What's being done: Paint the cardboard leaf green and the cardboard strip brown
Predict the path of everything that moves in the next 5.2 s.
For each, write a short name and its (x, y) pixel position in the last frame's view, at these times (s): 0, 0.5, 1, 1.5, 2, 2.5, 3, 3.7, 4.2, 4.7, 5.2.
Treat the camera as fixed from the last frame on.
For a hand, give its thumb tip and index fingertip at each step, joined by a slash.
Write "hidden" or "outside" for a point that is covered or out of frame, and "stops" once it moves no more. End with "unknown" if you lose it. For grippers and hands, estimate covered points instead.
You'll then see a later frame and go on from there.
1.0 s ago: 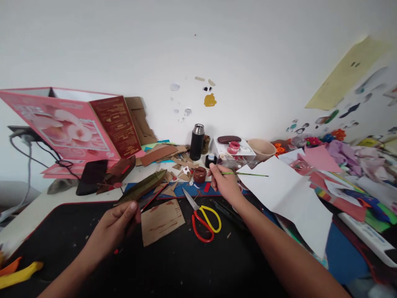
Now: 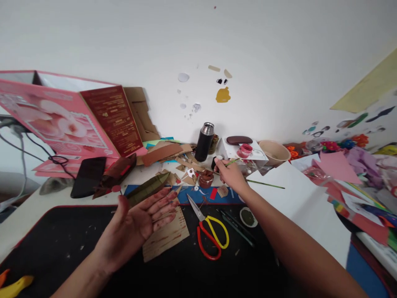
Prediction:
green-handled paintbrush: (227, 166) (223, 164) (222, 172) stops
left hand: (124, 191)/(168, 190) (137, 195)/(177, 197) (168, 217)/(181, 209) (174, 216)/(168, 243) (171, 205)/(184, 199) (211, 263)/(213, 226) (179, 233)/(187, 207) (203, 159)/(201, 161) (201, 165)/(202, 164) stops
right hand: (214, 158)/(216, 171) (211, 161)/(214, 168) (220, 174)/(221, 182) (201, 205)/(204, 224) (199, 216)/(192, 218) (194, 225)/(176, 217) (174, 242)/(166, 233) (219, 240)/(206, 245) (219, 234)/(207, 249) (234, 183)/(226, 188) (222, 173)/(225, 176)

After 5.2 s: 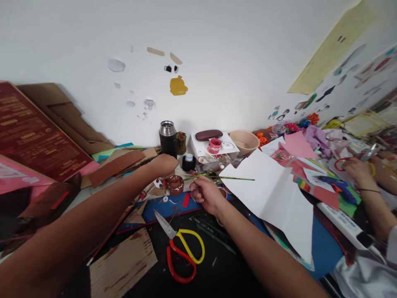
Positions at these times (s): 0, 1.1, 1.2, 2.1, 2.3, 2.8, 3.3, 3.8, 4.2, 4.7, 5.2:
thin wooden stick: hidden hidden hidden (171, 140) (147, 139) (114, 203) (88, 222) (110, 223) (118, 221) (108, 234) (108, 238)
left hand: (172, 168)/(173, 168) (173, 169)/(173, 167) (173, 168)/(172, 166) (171, 148)/(170, 145) (152, 141)/(146, 141) (107, 196)/(102, 195) (73, 226)/(70, 223) (69, 232)/(84, 230) (70, 228)/(80, 218) (125, 230)/(131, 219) (125, 231)/(130, 223)
right hand: (191, 177)/(196, 179) (191, 191)/(189, 197) (190, 193)/(188, 199) (191, 196)/(186, 202) (189, 201)/(184, 207) (164, 210)/(165, 223) (132, 213)/(134, 221) (157, 200)/(166, 217) (157, 201)/(164, 212) (134, 230)/(134, 225) (142, 221)/(141, 223)

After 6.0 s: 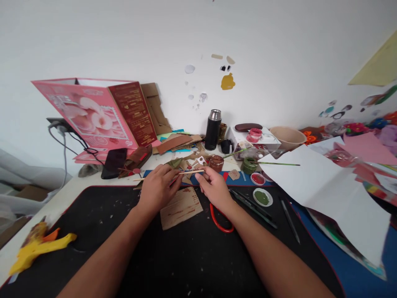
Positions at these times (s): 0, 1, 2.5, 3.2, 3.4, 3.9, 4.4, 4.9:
red and yellow scissors: (217, 209) (217, 209) (219, 205) (219, 203) (218, 201) (183, 182) stops
thin wooden stick: (171, 175) (171, 175) (167, 173) (166, 174) (165, 174) (165, 168) (154, 166) (145, 166)
left hand: (182, 174)/(180, 174) (182, 175)/(180, 177) (175, 171)/(175, 173) (173, 170)/(175, 172) (174, 170)/(177, 172) (171, 165)/(173, 174) (163, 163)/(167, 166) (152, 159)/(155, 162)
right hand: (196, 174)/(194, 174) (195, 176)/(195, 175) (217, 200)/(217, 192) (222, 214)/(219, 209) (213, 207)/(214, 202) (177, 181)/(180, 179) (180, 172)/(178, 185) (180, 182)/(172, 178)

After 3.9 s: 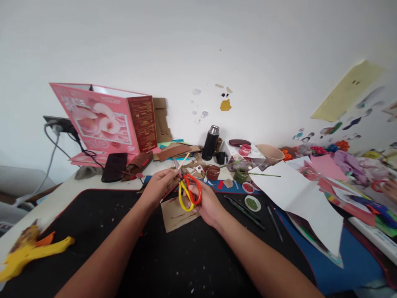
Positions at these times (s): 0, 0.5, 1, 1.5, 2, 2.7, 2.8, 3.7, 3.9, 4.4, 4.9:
red and yellow scissors: (187, 186) (190, 185) (192, 186) (191, 188) (190, 192) (190, 193) (190, 194) (188, 196) stops
thin wooden stick: (175, 172) (164, 170) (153, 170) (154, 171) (157, 171) (167, 177) stops
left hand: (182, 170)/(181, 178) (173, 168)/(174, 171) (161, 164)/(161, 167) (163, 166)/(163, 168) (165, 167)/(164, 170) (178, 175)/(173, 180) (179, 176)/(173, 181) stops
right hand: (187, 184)/(186, 183) (189, 176)/(184, 188) (191, 184)/(178, 182) (196, 189)/(175, 187) (181, 192)/(178, 190) (177, 196)/(182, 201) (178, 196)/(182, 201) (176, 198)/(180, 200) stops

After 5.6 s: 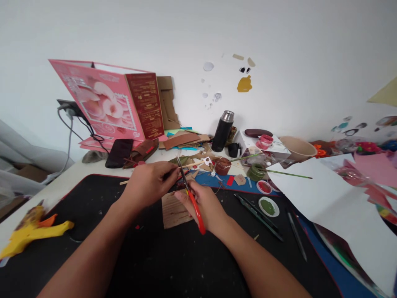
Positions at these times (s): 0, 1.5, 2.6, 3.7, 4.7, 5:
red and yellow scissors: (189, 194) (196, 189) (197, 185) (200, 182) stops
thin wooden stick: (165, 171) (172, 166) (172, 163) (183, 159) (179, 160) (184, 164)
left hand: (178, 170)/(175, 177) (182, 166)/(185, 170) (180, 166)/(180, 163) (201, 159)/(191, 168) (194, 159)/(187, 168) (202, 162)/(191, 170)
right hand: (175, 195)/(180, 197) (194, 184)/(190, 187) (194, 182)/(192, 188) stops

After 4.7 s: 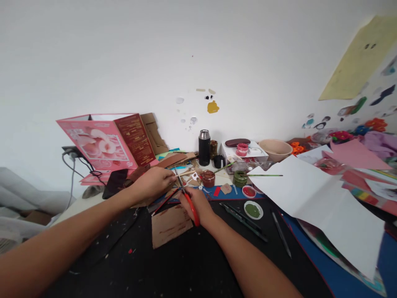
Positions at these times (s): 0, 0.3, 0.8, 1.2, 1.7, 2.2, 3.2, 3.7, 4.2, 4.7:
thin wooden stick: (163, 180) (165, 183) (163, 170) (161, 179) (161, 178) (161, 178) (161, 177) (159, 182) (158, 185) (158, 180)
left hand: (175, 177)/(171, 186) (179, 178)/(172, 187) (171, 176)/(169, 175) (171, 176)/(168, 183) (172, 178)/(167, 182) (169, 180)/(165, 184) (167, 183)/(165, 183) (167, 182)/(160, 191) (169, 186)/(164, 192) (167, 178)/(163, 182)

